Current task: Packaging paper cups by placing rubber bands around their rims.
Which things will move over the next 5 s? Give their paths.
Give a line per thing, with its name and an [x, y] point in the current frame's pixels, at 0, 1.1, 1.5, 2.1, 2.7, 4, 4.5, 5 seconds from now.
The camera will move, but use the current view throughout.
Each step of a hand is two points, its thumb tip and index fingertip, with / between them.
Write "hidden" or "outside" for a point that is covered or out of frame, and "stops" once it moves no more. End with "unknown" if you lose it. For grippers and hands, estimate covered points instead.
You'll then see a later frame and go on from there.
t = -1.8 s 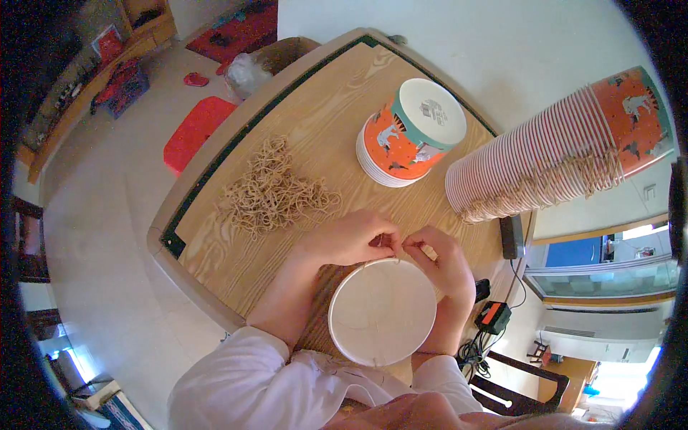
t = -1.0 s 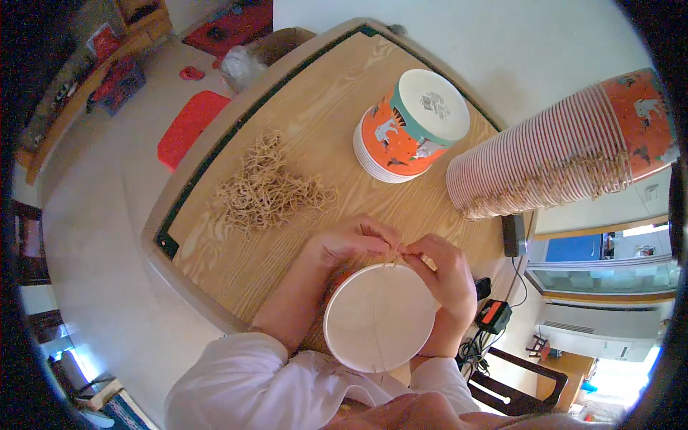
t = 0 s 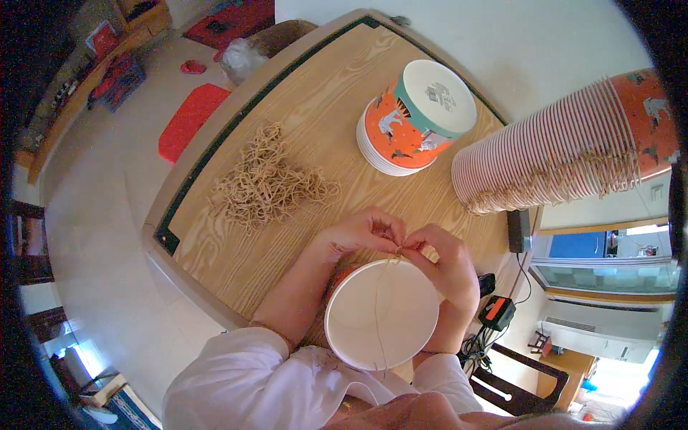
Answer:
orange printed paper cup: [382, 314] [380, 315] [379, 315] [379, 315] [379, 314] [350, 333] stops
tan twine string: [376, 299] [375, 299] [376, 294] [378, 295] [379, 295] [361, 271] [355, 274] [353, 275]
left hand: [394, 254]/[397, 248] [385, 243]/[383, 229] [378, 256]/[382, 223] [373, 251]/[367, 245] [377, 250]/[374, 243] [371, 254]/[364, 250] [363, 262]/[363, 256] [363, 256]/[362, 252]
right hand: [409, 253]/[411, 241] [394, 256]/[394, 253] [394, 254]/[395, 249] [394, 253]/[394, 250] [389, 243]/[387, 240] [402, 270]/[392, 258] [401, 268]/[391, 261] [394, 280]/[382, 275]

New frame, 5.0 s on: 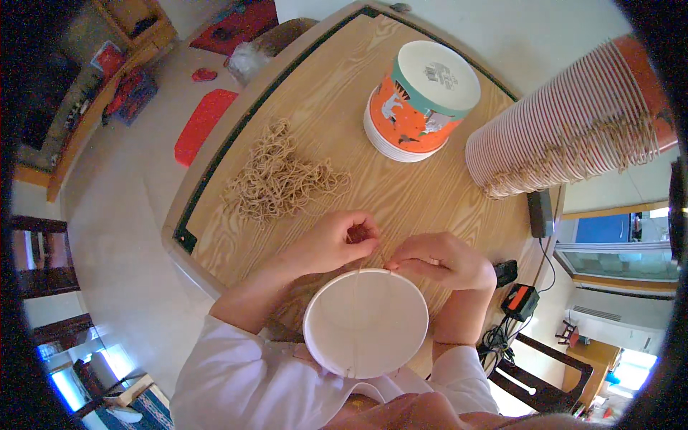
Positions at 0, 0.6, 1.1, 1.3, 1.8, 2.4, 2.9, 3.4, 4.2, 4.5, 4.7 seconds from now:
orange printed paper cup: [365, 322] [365, 326] [360, 337] [360, 337] [382, 335] hidden hidden hidden hidden hidden hidden
orange printed paper cup: [425, 97] [425, 97] [425, 97] [425, 97] [425, 97] [425, 97] [425, 97] [425, 97] [415, 98] [423, 90] [524, 37]
left hand: [375, 246]/[374, 241] [371, 241]/[374, 233] [386, 296]/[397, 259] [335, 297]/[331, 254] [332, 341]/[340, 291] unknown
right hand: [405, 268]/[393, 263] [419, 264]/[412, 254] [402, 337]/[397, 321] [447, 307]/[448, 288] [424, 299]/[418, 270] unknown

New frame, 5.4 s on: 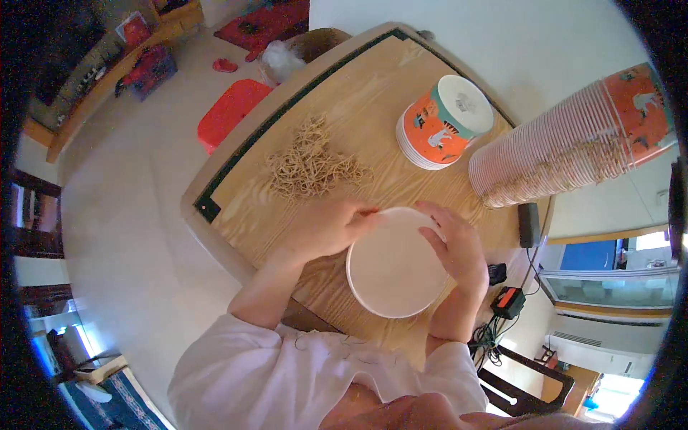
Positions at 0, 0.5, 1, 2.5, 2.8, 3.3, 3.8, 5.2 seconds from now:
orange printed paper cup: [399, 262] [416, 247] stops
tan twine string: hidden [362, 171] [432, 172] [440, 208] [445, 210] [445, 201] [436, 210] [421, 212]
left hand: [364, 217]/[359, 214] [366, 167]/[362, 163] [432, 173]/[430, 170] [433, 188]/[429, 141] [438, 227]/[445, 199] [431, 203]/[433, 195] [421, 217]/[425, 194] [411, 215]/[409, 209]
right hand: [427, 229]/[428, 204] [456, 231]/[459, 212] [425, 211]/[447, 177] [449, 215]/[459, 205] [452, 218]/[459, 207] [459, 195]/[449, 204] [444, 214]/[447, 212] [431, 217]/[432, 210]

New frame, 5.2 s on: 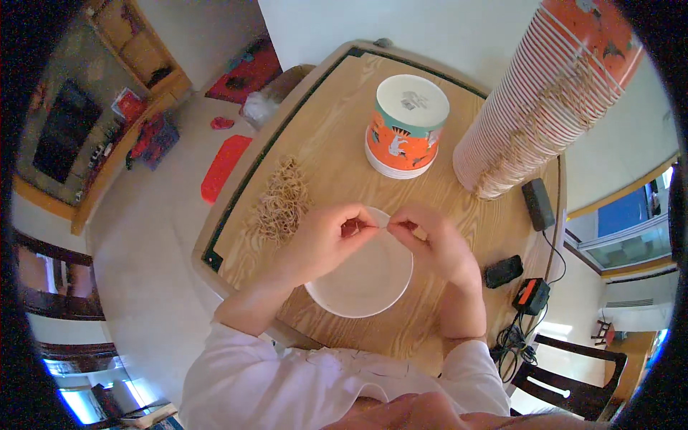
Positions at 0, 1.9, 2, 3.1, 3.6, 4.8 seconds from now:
orange printed paper cup: [360, 267] [360, 267] [360, 267] [379, 294] [380, 296] [384, 287]
tan twine string: [383, 228] [382, 208] [381, 207] [401, 236] [396, 240] [402, 233]
left hand: [372, 234]/[369, 228] [364, 221]/[359, 213] [360, 219]/[354, 213] [400, 233]/[403, 238] [377, 239]/[382, 238] [388, 232]/[403, 232]
right hand: [396, 231]/[396, 223] [394, 214]/[393, 208] [396, 213]/[395, 207] [412, 226]/[408, 218] [419, 225]/[421, 222] [417, 237]/[416, 228]

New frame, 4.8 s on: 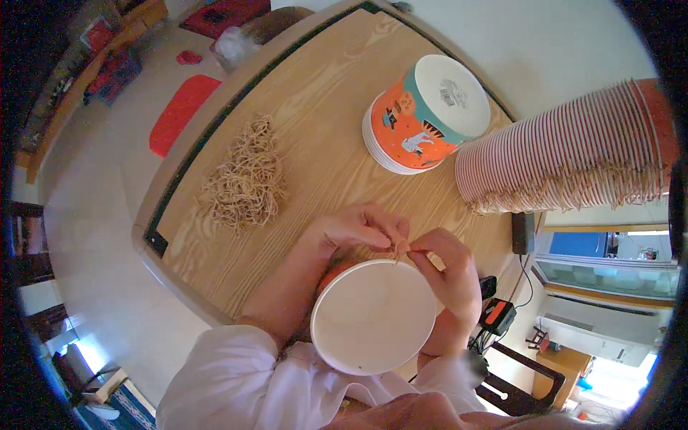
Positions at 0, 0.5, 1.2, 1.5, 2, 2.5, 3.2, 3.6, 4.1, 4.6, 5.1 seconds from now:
tan twine string: [400, 250] [401, 253] [400, 250] [398, 250] [392, 247] [389, 240] [396, 251] [401, 250] [402, 251] [401, 247] [401, 244]
left hand: [385, 248]/[402, 250] [396, 249]/[401, 247] [396, 248]/[397, 245] [394, 242]/[397, 239] [389, 237]/[393, 234] [385, 226]/[389, 223] [394, 244]/[396, 239] [390, 241]/[394, 235] [391, 243]/[397, 236] [390, 238]/[394, 230] [389, 232]/[391, 227]
right hand: [414, 256]/[417, 248] [414, 254]/[417, 247] [410, 250]/[413, 243] [416, 252]/[416, 244] [415, 259]/[399, 256] [411, 251]/[395, 254] [414, 252]/[399, 255] [419, 248]/[403, 250] [415, 249]/[400, 251] [416, 244]/[401, 244] [419, 247]/[405, 248]

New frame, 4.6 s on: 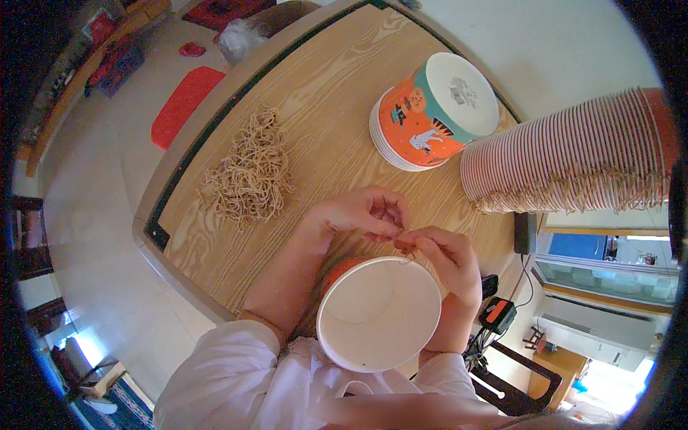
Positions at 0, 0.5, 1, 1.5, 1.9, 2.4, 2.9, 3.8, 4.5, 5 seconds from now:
tan twine string: [406, 244] [407, 241] [407, 241] [406, 241] [405, 219] [404, 217] [406, 231] [404, 221] [401, 246] [403, 255]
left hand: [396, 235]/[399, 228] [395, 229]/[397, 225] [396, 235]/[402, 227] [394, 229]/[397, 223] [398, 215]/[400, 210] [400, 215]/[403, 208] [396, 216]/[400, 211] [397, 217]/[405, 207] [393, 232]/[408, 224] [389, 244]/[396, 237]
right hand: [421, 242]/[406, 242] [425, 244]/[410, 246] [424, 246]/[409, 246] [425, 246]/[410, 244] [423, 224]/[408, 216] [421, 226]/[406, 219] [422, 238]/[406, 239] [422, 225]/[407, 221] [424, 254]/[408, 255] [426, 256]/[410, 252]

